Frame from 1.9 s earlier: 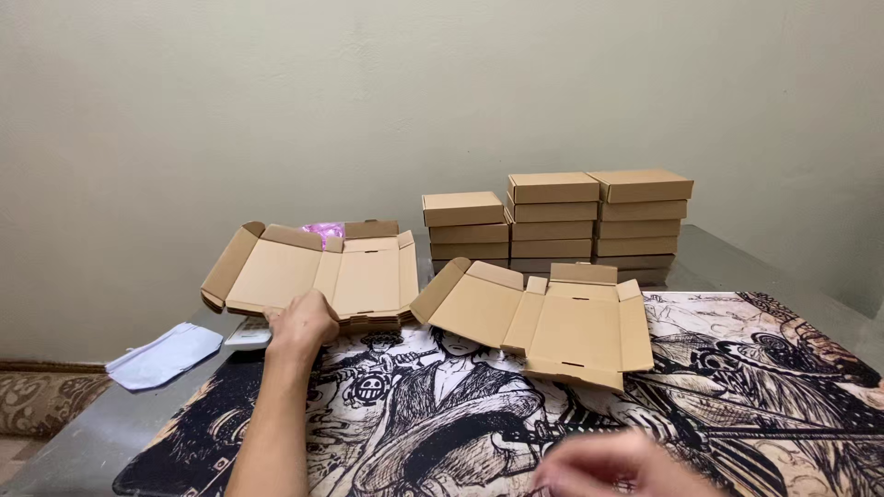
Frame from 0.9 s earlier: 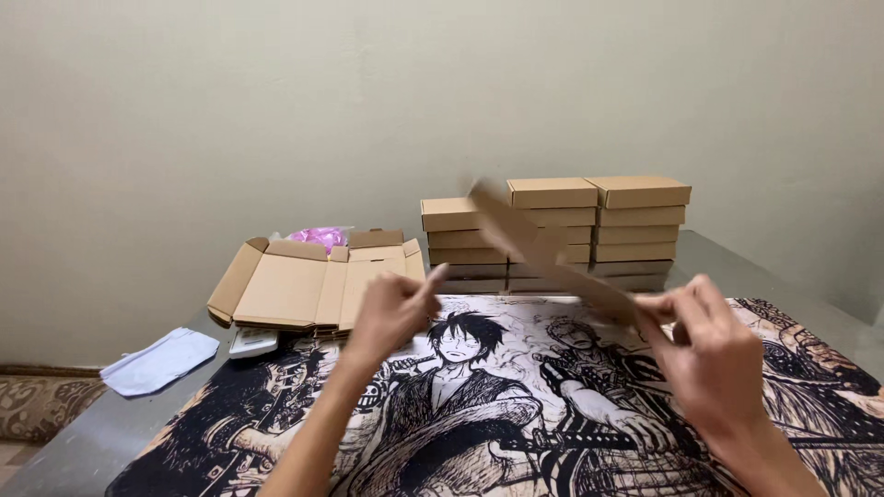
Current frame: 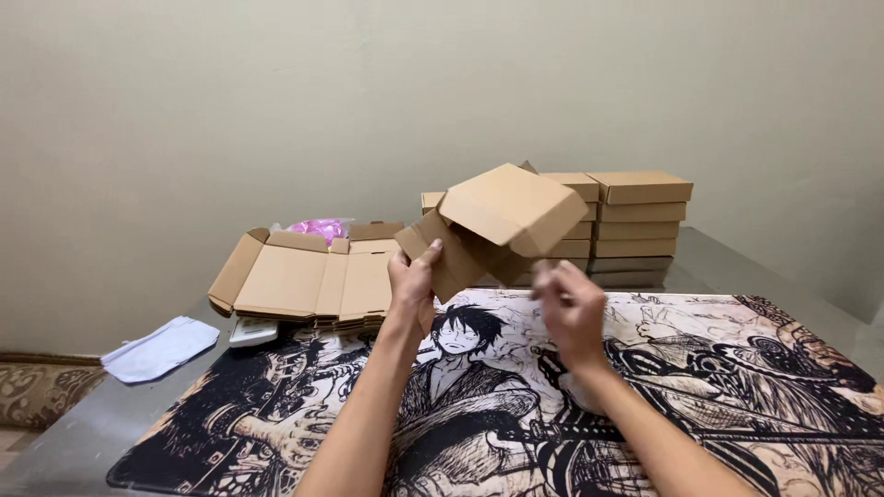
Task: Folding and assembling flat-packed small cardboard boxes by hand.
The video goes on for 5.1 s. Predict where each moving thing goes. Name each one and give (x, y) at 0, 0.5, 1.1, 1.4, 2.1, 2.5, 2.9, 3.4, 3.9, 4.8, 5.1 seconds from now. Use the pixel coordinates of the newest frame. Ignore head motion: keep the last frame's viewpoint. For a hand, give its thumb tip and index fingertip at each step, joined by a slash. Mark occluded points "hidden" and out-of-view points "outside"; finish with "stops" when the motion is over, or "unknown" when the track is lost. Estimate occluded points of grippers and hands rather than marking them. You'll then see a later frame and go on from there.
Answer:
brown cardboard box blank: (490, 228) (530, 258) (481, 234) (457, 243) (455, 227) (455, 227) (458, 225) (474, 221) (505, 200) (533, 201) (519, 207)
left hand: (444, 238)/(430, 239) (465, 289)/(448, 249) (415, 241)/(429, 268) (390, 257)/(401, 276) (425, 259)/(422, 261) (424, 257)/(420, 257) (429, 251)/(427, 253) (437, 249)/(441, 254) (482, 261)/(459, 256) (500, 274)/(474, 268) (523, 286)/(506, 288)
right hand: (539, 272)/(530, 296) (540, 284)/(543, 286) (533, 279)/(540, 293) (508, 327)/(510, 337) (512, 308)/(515, 320) (512, 308)/(513, 321) (511, 308)/(515, 319) (514, 313)/(519, 319) (526, 294)/(533, 303) (537, 282)/(548, 292) (524, 291)/(536, 299)

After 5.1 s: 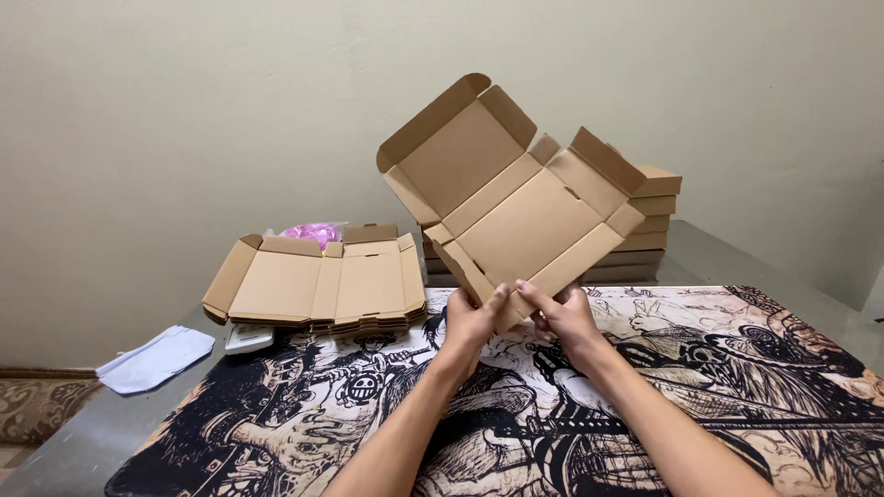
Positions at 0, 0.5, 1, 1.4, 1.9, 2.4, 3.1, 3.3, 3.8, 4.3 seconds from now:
brown cardboard box blank: (508, 203) (517, 197) (514, 202) (503, 200) (513, 197) (494, 195) (493, 191) (485, 198) (467, 200) (457, 200)
left hand: (514, 281)/(498, 284) (490, 272)/(481, 270) (495, 270)/(479, 267) (482, 266)/(465, 259) (468, 263)/(460, 267) (485, 267)/(471, 271) (488, 268)/(488, 278) (476, 262)/(458, 266) (491, 265)/(477, 280) (479, 260)/(459, 282)
right hand: (516, 286)/(528, 294) (540, 273)/(548, 279) (535, 274)/(546, 282) (552, 262)/(564, 272) (560, 262)/(570, 270) (545, 265)/(552, 280) (548, 258)/(554, 281) (535, 264)/(541, 290) (521, 273)/(527, 300) (471, 458)/(469, 463)

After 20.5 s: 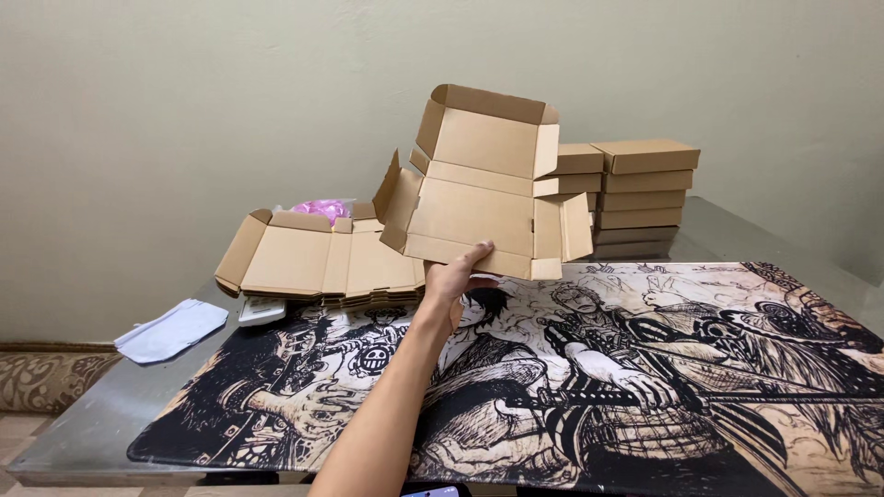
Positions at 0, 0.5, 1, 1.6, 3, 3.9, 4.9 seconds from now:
brown cardboard box blank: (478, 189) (481, 192) (480, 192) (436, 186) (469, 183) (490, 179) (503, 197)
left hand: (494, 242)/(472, 253) (496, 243)/(473, 250) (494, 241)/(471, 252) (470, 240)/(445, 258) (508, 254)/(494, 269) (487, 242)/(463, 251) (464, 241)/(454, 256)

